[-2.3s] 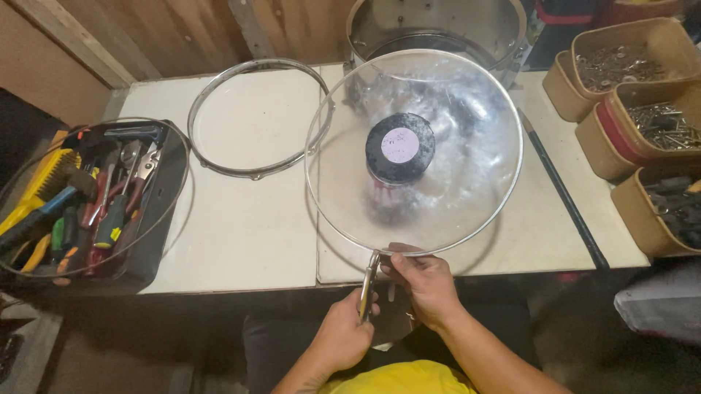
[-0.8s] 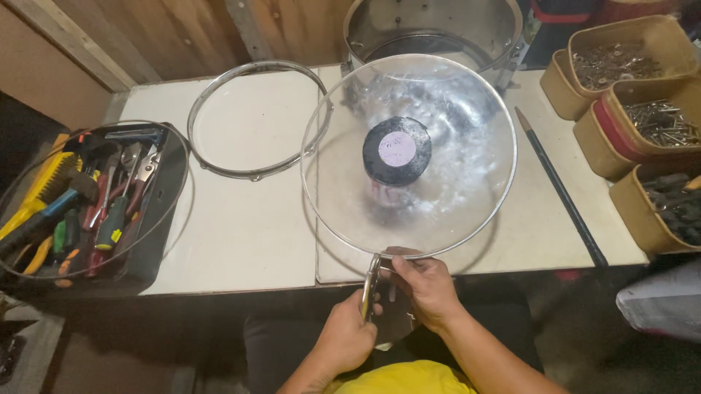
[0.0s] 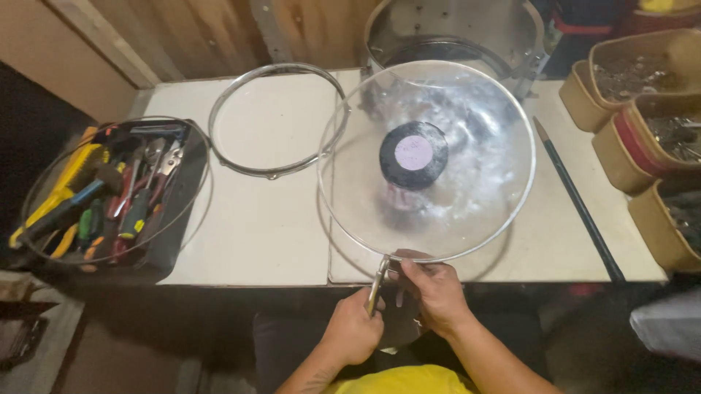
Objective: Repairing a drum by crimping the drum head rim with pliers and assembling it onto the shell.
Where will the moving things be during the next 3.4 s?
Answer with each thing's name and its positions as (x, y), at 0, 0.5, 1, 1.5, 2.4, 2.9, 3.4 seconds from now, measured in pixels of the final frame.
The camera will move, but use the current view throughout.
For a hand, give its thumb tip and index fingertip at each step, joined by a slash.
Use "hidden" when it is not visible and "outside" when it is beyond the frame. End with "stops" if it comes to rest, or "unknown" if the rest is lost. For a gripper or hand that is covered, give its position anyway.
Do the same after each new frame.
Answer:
clear drum head with black center dot: (425, 160) (429, 160) (432, 162) (428, 165) (422, 170) (420, 170) (397, 157)
silver locking pliers: (378, 285) (322, 302) (273, 233) (276, 219) stops
left hand: (373, 314)/(380, 310) (325, 321)/(331, 311) (271, 256)/(259, 237) (329, 242)/(334, 246) (338, 249)/(342, 241) (336, 232)/(353, 228) (314, 208)/(320, 203)
right hand: (403, 263)/(397, 256) (421, 259)/(415, 258) (439, 254)/(430, 248) unknown

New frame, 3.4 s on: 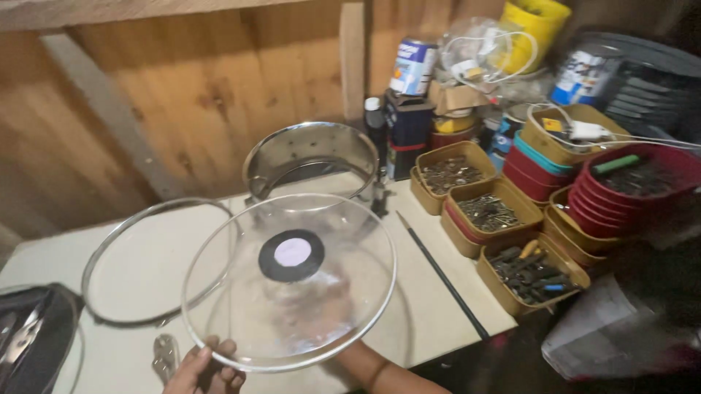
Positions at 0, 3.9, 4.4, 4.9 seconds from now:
clear drum head with black center dot: (290, 274) hidden hidden (329, 285)
red and green labeled tin can: (301, 298) (565, 71) (546, 85) (535, 88)
right hand: (296, 362)/(326, 319) (568, 50)/(599, 53) (565, 65)/(583, 64) (406, 187)/(406, 181)

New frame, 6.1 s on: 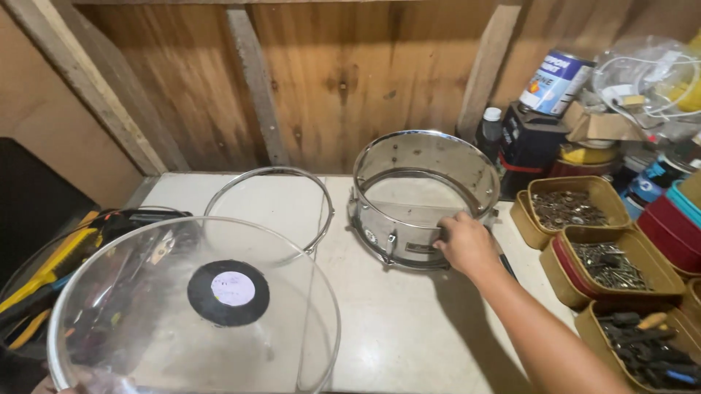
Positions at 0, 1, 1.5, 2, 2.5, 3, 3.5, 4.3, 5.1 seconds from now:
clear drum head with black center dot: (214, 301) hidden hidden hidden (232, 271) (263, 246) (269, 236) stops
chrome snare drum shell: (424, 197) (421, 195) (417, 222) (429, 266) (427, 270) (422, 271) (425, 269) stops
right hand: (435, 245)/(442, 227) (443, 247)/(426, 240) (445, 276)/(429, 276) (406, 347)/(420, 336) (396, 351)/(416, 336) (393, 348)/(417, 342) (399, 348)/(416, 338) (405, 350)/(419, 330) (408, 347)/(420, 327)

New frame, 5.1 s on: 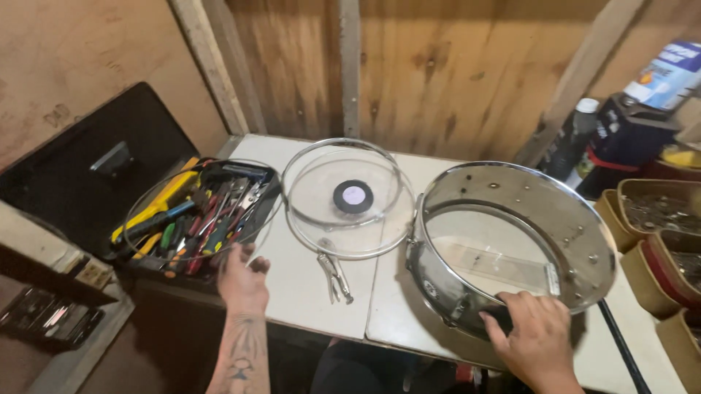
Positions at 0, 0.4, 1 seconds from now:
thin metal wire ring: (203, 211) (202, 206) (200, 167)
left hand: (237, 245)/(243, 247) (221, 229)/(221, 233) (249, 210)/(246, 206)

